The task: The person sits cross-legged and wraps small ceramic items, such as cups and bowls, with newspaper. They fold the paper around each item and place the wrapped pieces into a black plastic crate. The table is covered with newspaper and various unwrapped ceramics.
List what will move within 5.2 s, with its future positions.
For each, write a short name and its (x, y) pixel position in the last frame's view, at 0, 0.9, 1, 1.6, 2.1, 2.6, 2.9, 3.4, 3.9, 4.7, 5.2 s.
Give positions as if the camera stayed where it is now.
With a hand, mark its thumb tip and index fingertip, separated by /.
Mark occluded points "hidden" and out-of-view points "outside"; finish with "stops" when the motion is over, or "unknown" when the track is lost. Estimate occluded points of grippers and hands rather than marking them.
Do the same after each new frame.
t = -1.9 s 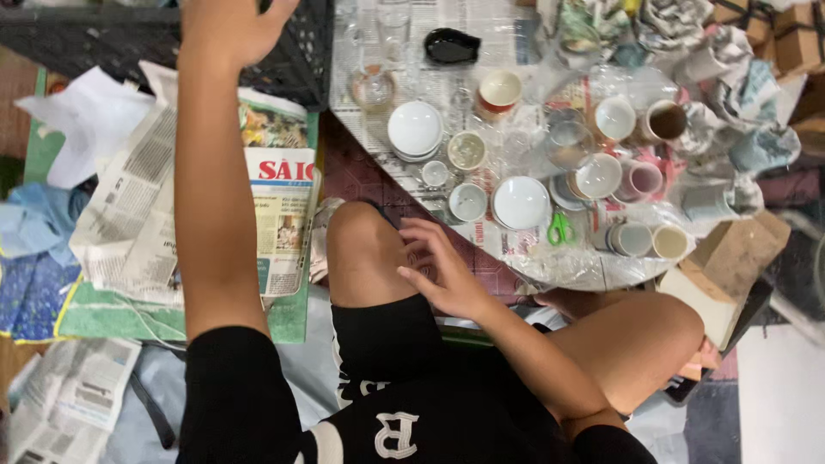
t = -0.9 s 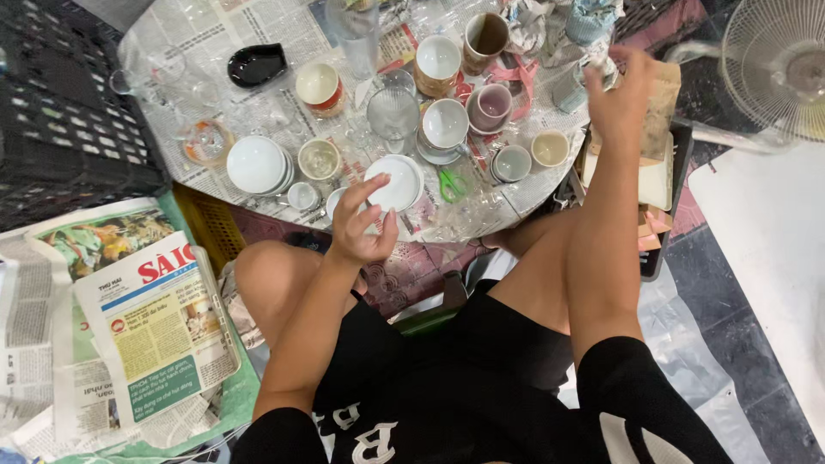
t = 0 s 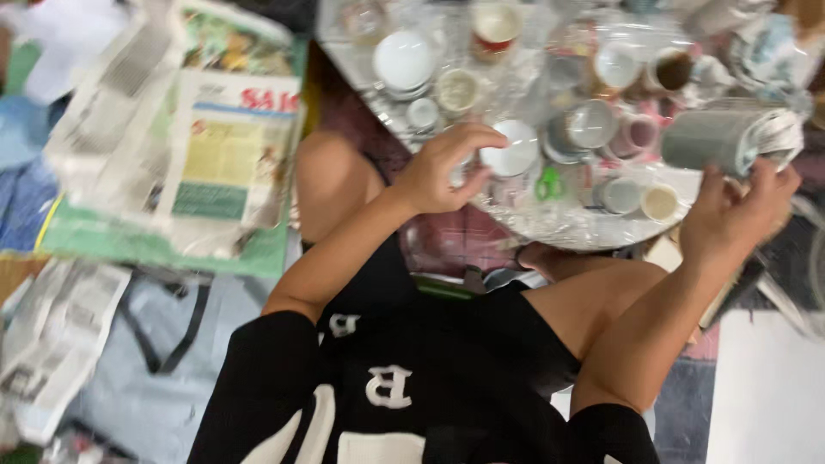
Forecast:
white ceramic cup with dark characters: hidden hidden hidden (421, 203) (402, 184) (427, 252) (454, 267) (596, 284) (636, 239) (700, 169) (700, 169)
crumpled newspaper sheet with blue print: (731, 139) (423, 221) (426, 221) (417, 213) (409, 216) (391, 201) (391, 186) (408, 186) (463, 272) (461, 189) (470, 197)
left hand: (486, 175)/(501, 139) (418, 248)/(418, 198) (421, 249)/(419, 198) (420, 227)/(403, 184) (408, 223)/(392, 179) (405, 218)/(424, 208) (419, 212)/(442, 211) (424, 219)/(427, 221) (464, 290)/(473, 283) (470, 224)/(464, 215) (469, 243)/(445, 162)
right hand: (708, 182)/(757, 172) (415, 257)/(430, 232) (417, 257)/(435, 234) (430, 249)/(457, 226) (442, 300)/(441, 259) (450, 254)/(455, 233) (465, 278)/(470, 268) (603, 300)/(615, 290) (688, 193)/(702, 189) (623, 245)/(627, 185) (479, 207)/(476, 184)

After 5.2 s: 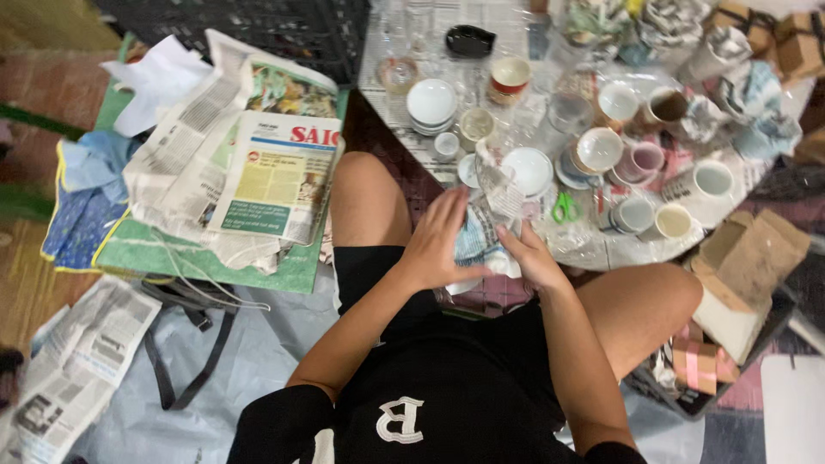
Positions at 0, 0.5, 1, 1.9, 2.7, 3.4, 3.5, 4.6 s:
crumpled newspaper sheet with blue print: (487, 222) (495, 222) (487, 216) (482, 232) (476, 246) (486, 250) (490, 250) (488, 242)
left hand: (489, 261)/(465, 187) (468, 241)/(467, 181) (452, 199)/(451, 190) (449, 200)/(447, 199) (442, 221)/(442, 210) (442, 220)/(444, 225) (440, 223)/(443, 227) (485, 248)/(481, 213)
right hand: (497, 231)/(492, 212) (511, 241)/(511, 221) (519, 225)/(536, 210) (552, 204)/(555, 203) (528, 230)/(528, 219) (551, 242)/(533, 234) (560, 239)/(536, 232) (509, 263)/(506, 263)

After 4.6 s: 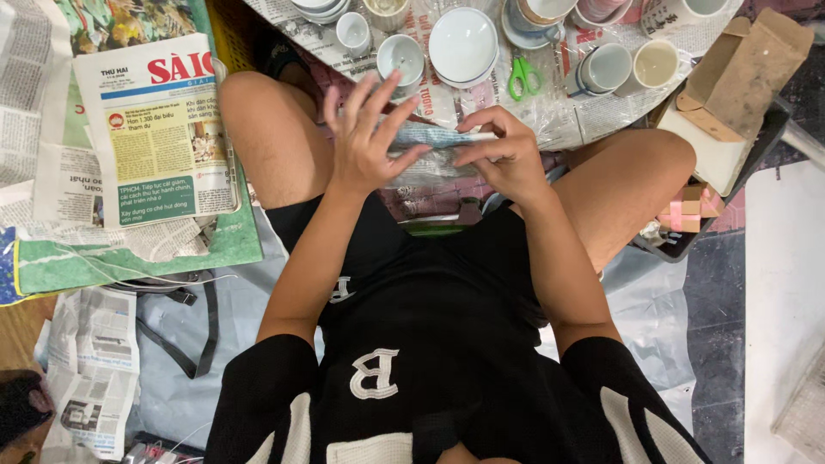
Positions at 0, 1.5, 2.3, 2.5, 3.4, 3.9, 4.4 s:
crumpled newspaper sheet with blue print: (432, 137) (425, 163) (461, 154) (447, 180) (428, 132) (433, 132) (424, 140)
left hand: (431, 144)/(415, 100) (418, 136)/(416, 128) (413, 130)/(399, 128) (437, 155)/(429, 146) (400, 124)/(397, 117) (383, 135)/(399, 124) (414, 120)/(415, 109)
right hand: (462, 155)/(457, 158) (436, 142)/(442, 106) (491, 100)/(497, 96) (459, 126)/(464, 116) (464, 102)/(463, 96) (450, 114)/(453, 95) (432, 120)/(431, 109)

